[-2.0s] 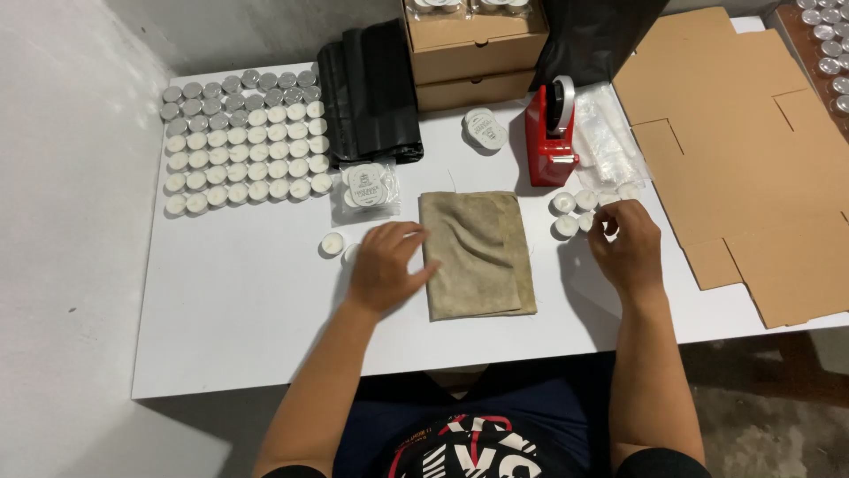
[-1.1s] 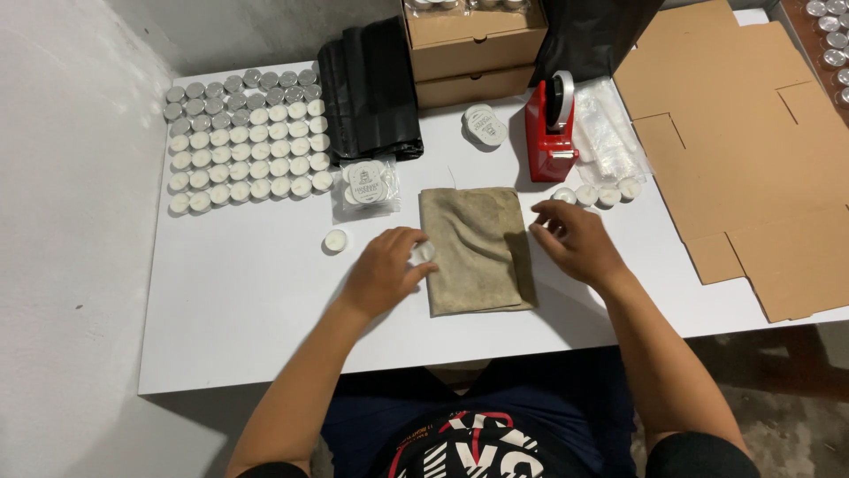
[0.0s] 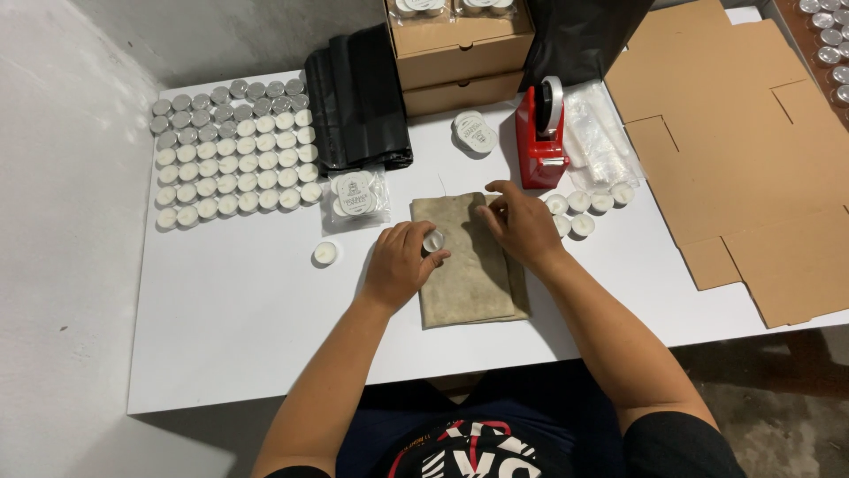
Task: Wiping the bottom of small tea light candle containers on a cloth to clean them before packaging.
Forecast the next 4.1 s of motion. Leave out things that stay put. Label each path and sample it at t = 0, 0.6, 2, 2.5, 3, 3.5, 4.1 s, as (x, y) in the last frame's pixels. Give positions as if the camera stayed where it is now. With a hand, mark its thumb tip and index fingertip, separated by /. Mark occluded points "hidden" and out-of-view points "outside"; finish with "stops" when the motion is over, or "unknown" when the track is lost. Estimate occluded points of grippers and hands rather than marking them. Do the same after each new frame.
white tea light candle in metal cup: (432, 240) (445, 248) (463, 232) (441, 271) (454, 242) (459, 236) (444, 265)
left hand: (447, 253)/(431, 228) (455, 262)/(444, 230) (465, 307)/(433, 206) (456, 302)/(430, 204) (463, 312)/(431, 205) stops
right hand: (485, 211)/(488, 191) (475, 228)/(473, 209) (464, 248)/(457, 223) (439, 283)/(430, 263) (454, 254)/(452, 234) (458, 248)/(456, 226) (444, 279)/(437, 255)

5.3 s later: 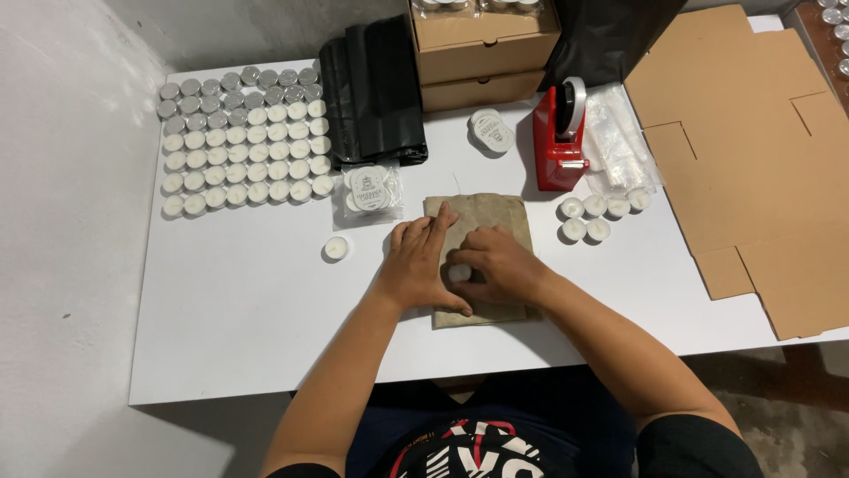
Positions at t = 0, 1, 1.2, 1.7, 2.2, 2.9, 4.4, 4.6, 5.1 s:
white tea light candle in metal cup: (460, 272) (475, 236) (460, 279) (465, 259) (471, 238) stops
left hand: (475, 316)/(446, 204) (477, 315)/(448, 204) (466, 307)/(446, 203) (475, 316)/(447, 202) (477, 316)/(446, 203) (477, 317)/(448, 204) (477, 314)/(452, 207) (478, 312)/(459, 217) (482, 301)/(456, 221)
right hand: (457, 288)/(452, 264) (470, 248)/(470, 225) (450, 294)/(446, 272) (461, 272)/(458, 249) (472, 254)/(466, 228) (468, 251)/(467, 225) (465, 242)/(462, 221) (462, 258)/(465, 223) (469, 248)/(460, 223)

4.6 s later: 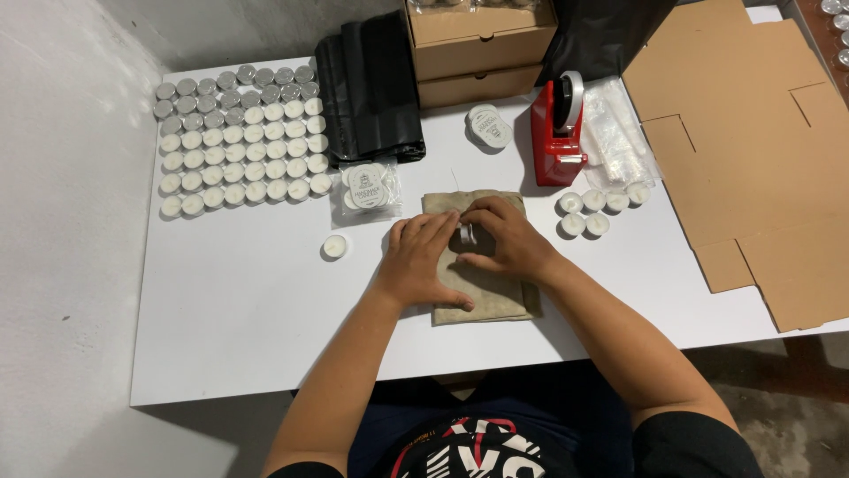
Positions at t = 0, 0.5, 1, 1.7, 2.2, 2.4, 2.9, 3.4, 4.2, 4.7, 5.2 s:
right hand: (459, 255)/(462, 220) (466, 245)/(456, 220) (463, 257)/(461, 235) (466, 232)/(460, 219) (465, 241)/(459, 218) (461, 244)/(461, 220) (468, 232)/(461, 226) (466, 234)/(461, 223) (461, 249)/(461, 224) (463, 240)/(462, 219) (471, 229)/(466, 225)

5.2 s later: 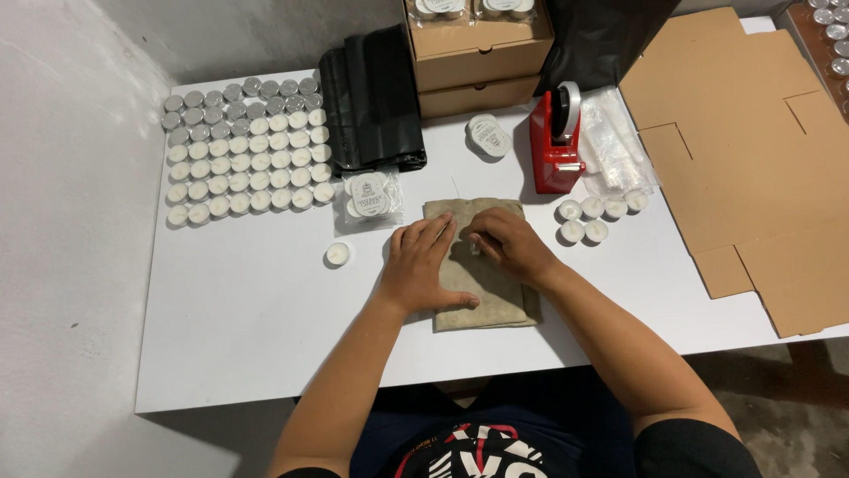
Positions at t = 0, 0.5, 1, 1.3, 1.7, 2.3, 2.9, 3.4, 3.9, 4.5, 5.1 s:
white tea light candle in metal cup: (475, 247) (469, 243) (470, 253) (469, 240) (468, 244) (477, 252) (554, 218) (623, 228) stops
white tea light candle in metal cup: (338, 254) (338, 254) (338, 254) (338, 254) (338, 254) (338, 254) (338, 254) (338, 254) (379, 256) (431, 259) (482, 256)
left hand: (479, 303)/(454, 225) (479, 304)/(454, 224) (480, 305)/(454, 225) (480, 305)/(454, 225) (480, 304)/(453, 225) (478, 305)/(454, 225) (480, 305)/(453, 226) (479, 305)/(452, 226) (383, 252)/(361, 230) (445, 275)/(436, 241) (490, 306)/(464, 226)
right hand: (471, 237)/(467, 233) (466, 249)/(463, 233) (465, 262)/(464, 244) (464, 254)/(467, 226) (466, 242)/(465, 224) (476, 262)/(467, 242) (541, 239)/(547, 194) (616, 249)/(635, 222) (642, 251)/(647, 235) (635, 241)/(636, 236) (561, 239)/(560, 222)

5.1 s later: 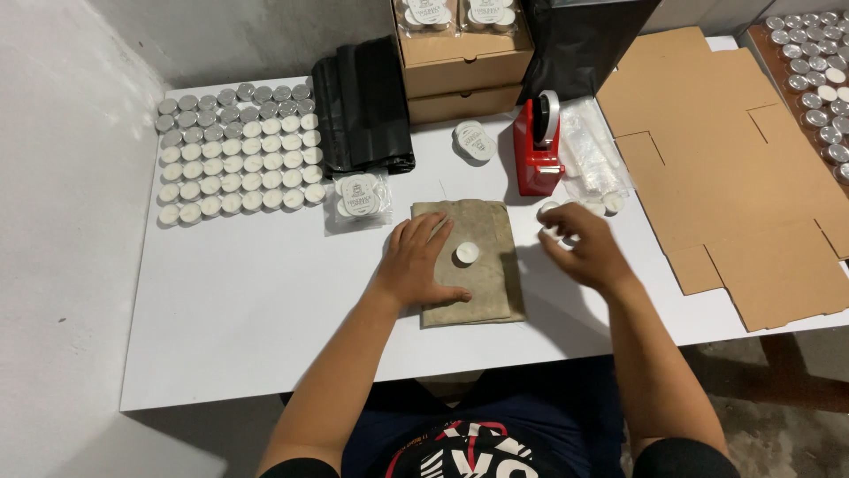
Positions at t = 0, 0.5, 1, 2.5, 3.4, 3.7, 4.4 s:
white tea light candle in metal cup: (467, 252) (462, 260) (451, 268) (447, 263) (452, 265) (460, 241) (473, 224)
left hand: (474, 300)/(450, 224) (462, 302)/(446, 221) (459, 300)/(446, 219) (467, 308)/(436, 202) (468, 306)/(438, 203) (470, 308)/(438, 206) (469, 310)/(443, 209)
right hand: (542, 236)/(541, 220) (463, 273)/(452, 250) (450, 281)/(441, 261) (443, 275)/(438, 256) (448, 280)/(444, 258) (454, 252)/(453, 232) (469, 234)/(466, 215)

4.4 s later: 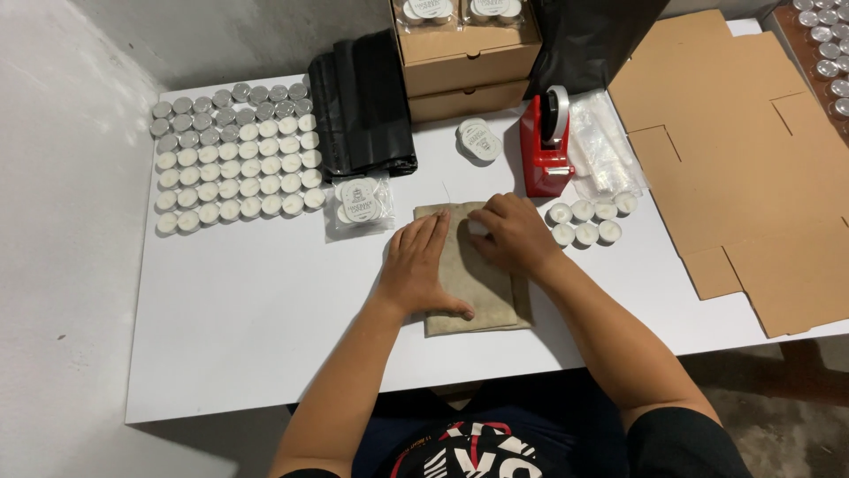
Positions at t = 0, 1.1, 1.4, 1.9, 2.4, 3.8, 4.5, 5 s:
white tea light candle in metal cup: (479, 227) (460, 259) (467, 247) (462, 247) (461, 258) (461, 246) (465, 264) (466, 258)
right hand: (474, 238)/(472, 218) (461, 271)/(456, 247) (467, 246)/(457, 237) (462, 251)/(452, 233) (456, 266)/(453, 247) (459, 261)/(456, 236) (460, 274)/(459, 255) (461, 270)/(458, 248)

